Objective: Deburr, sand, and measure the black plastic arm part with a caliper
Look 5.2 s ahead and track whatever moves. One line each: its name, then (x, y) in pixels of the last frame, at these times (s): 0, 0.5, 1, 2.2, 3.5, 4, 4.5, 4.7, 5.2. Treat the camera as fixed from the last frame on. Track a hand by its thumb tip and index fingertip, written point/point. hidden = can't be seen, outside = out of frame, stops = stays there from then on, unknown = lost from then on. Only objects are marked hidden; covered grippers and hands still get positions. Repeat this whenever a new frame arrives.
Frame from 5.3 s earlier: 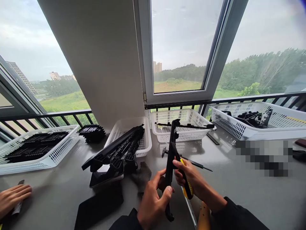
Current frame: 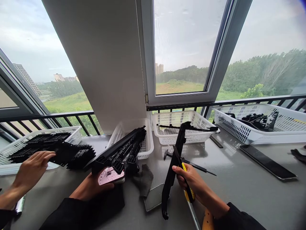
black plastic arm part: (173, 167) (173, 167) (174, 166) (172, 167) (167, 162) (166, 162) (165, 161) stops
yellow and black utility knife: (186, 181) (186, 181) (186, 180) (186, 181) (180, 177) (179, 177) (180, 178) (177, 180) (178, 180)
left hand: (55, 158)/(60, 158) (111, 182)/(110, 167) (112, 183)/(111, 167) (90, 199)/(85, 180) (166, 182)/(165, 178) (166, 180)/(169, 181) (164, 178)/(168, 185) (162, 177)/(166, 181) (161, 177)/(161, 172)
right hand: (172, 165)/(180, 172) (172, 165)/(180, 172) (172, 165)/(181, 173) (171, 166)/(180, 174) (175, 170)/(185, 182) (176, 171)/(185, 186) (175, 172)/(186, 186) (172, 175)/(184, 189) (172, 176)/(187, 186)

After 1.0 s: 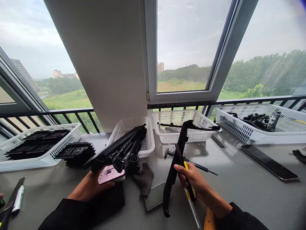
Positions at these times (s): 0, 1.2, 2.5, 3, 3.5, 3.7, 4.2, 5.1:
black plastic arm part: (175, 165) (173, 167) (169, 161) (167, 161) (166, 160) (164, 160) stops
yellow and black utility knife: (188, 180) (187, 181) (182, 177) (181, 177) (181, 177) (179, 180) (180, 179) (180, 177)
left hand: (112, 182)/(111, 165) (89, 198)/(84, 178) (167, 182)/(166, 177) (168, 180)/(170, 180) (166, 178)/(169, 184) (164, 176)/(167, 180) (162, 177)/(162, 171) (162, 176)/(162, 171)
right hand: (173, 164)/(182, 172) (173, 166)/(181, 173) (177, 170)/(187, 182) (177, 170)/(186, 186) (177, 171)/(187, 186) (174, 175)/(186, 188) (174, 175)/(188, 186) (174, 174)/(188, 185)

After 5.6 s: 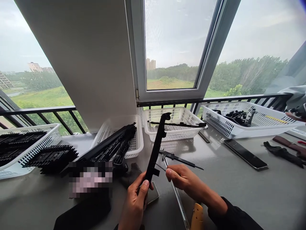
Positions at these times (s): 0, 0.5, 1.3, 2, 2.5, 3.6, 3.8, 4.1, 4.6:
black plastic arm part: (153, 160) (157, 173) (158, 178) (150, 183) (152, 183) (150, 189) (148, 188) (149, 189) (153, 194)
yellow and black utility knife: (170, 173) (167, 186) (170, 171) (165, 181) (168, 182) (166, 183) (166, 187) (169, 179) (172, 182)
left hand: (149, 177)/(154, 173) (156, 187)/(156, 169) (162, 201)/(157, 166) (150, 186)/(146, 165) (151, 190)/(149, 167) (152, 188)/(147, 166) (150, 188)/(147, 166) (152, 189)/(151, 168) (155, 194)/(162, 177)
right hand: (164, 169)/(174, 182) (159, 184)/(168, 199) (165, 165)/(171, 175) (157, 176)/(172, 187) (156, 180)/(171, 190) (155, 180)/(170, 190) (155, 182)/(170, 191) (160, 174)/(173, 183) (162, 181)/(175, 187)

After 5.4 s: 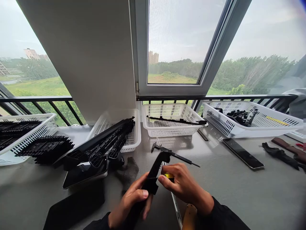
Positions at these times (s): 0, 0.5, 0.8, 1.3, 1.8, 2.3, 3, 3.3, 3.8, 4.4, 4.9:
black plastic arm part: (147, 190) (146, 192) (147, 195) (148, 197) (146, 199) (145, 200) (144, 199) (145, 200) (146, 201) (145, 199) (148, 197)
left hand: (150, 190)/(159, 174) (152, 187)/(152, 169) (149, 185)/(150, 171) (151, 187)/(154, 175) (149, 182)/(154, 178) (143, 178)/(152, 172) (141, 175)/(155, 182) (142, 176)/(155, 182) (144, 176)/(154, 187) (141, 176)/(154, 185) (145, 181)/(153, 189)
right hand: (157, 175)/(171, 182) (152, 175)/(166, 185) (153, 173)/(164, 184) (153, 175)/(164, 185) (153, 176)/(164, 185) (153, 176)/(164, 186) (153, 175)/(161, 186) (156, 173)/(163, 185) (154, 176)/(160, 187) (158, 170)/(163, 182) (158, 170)/(164, 181)

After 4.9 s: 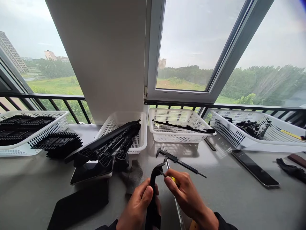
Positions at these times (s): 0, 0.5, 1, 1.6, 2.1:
black plastic arm part: (153, 202) (154, 204) (152, 203) (156, 199) (165, 205)
yellow and black utility knife: (173, 180) (173, 176) (171, 183) (175, 173) (176, 175)
left hand: (150, 185)/(157, 195) (156, 191)/(159, 195) (155, 189)/(158, 194) (155, 186)/(167, 185) (169, 205)/(179, 205)
right hand: (164, 175)/(170, 188) (169, 170)/(173, 185) (163, 177)/(170, 190) (170, 164)/(173, 180) (164, 175)/(171, 185)

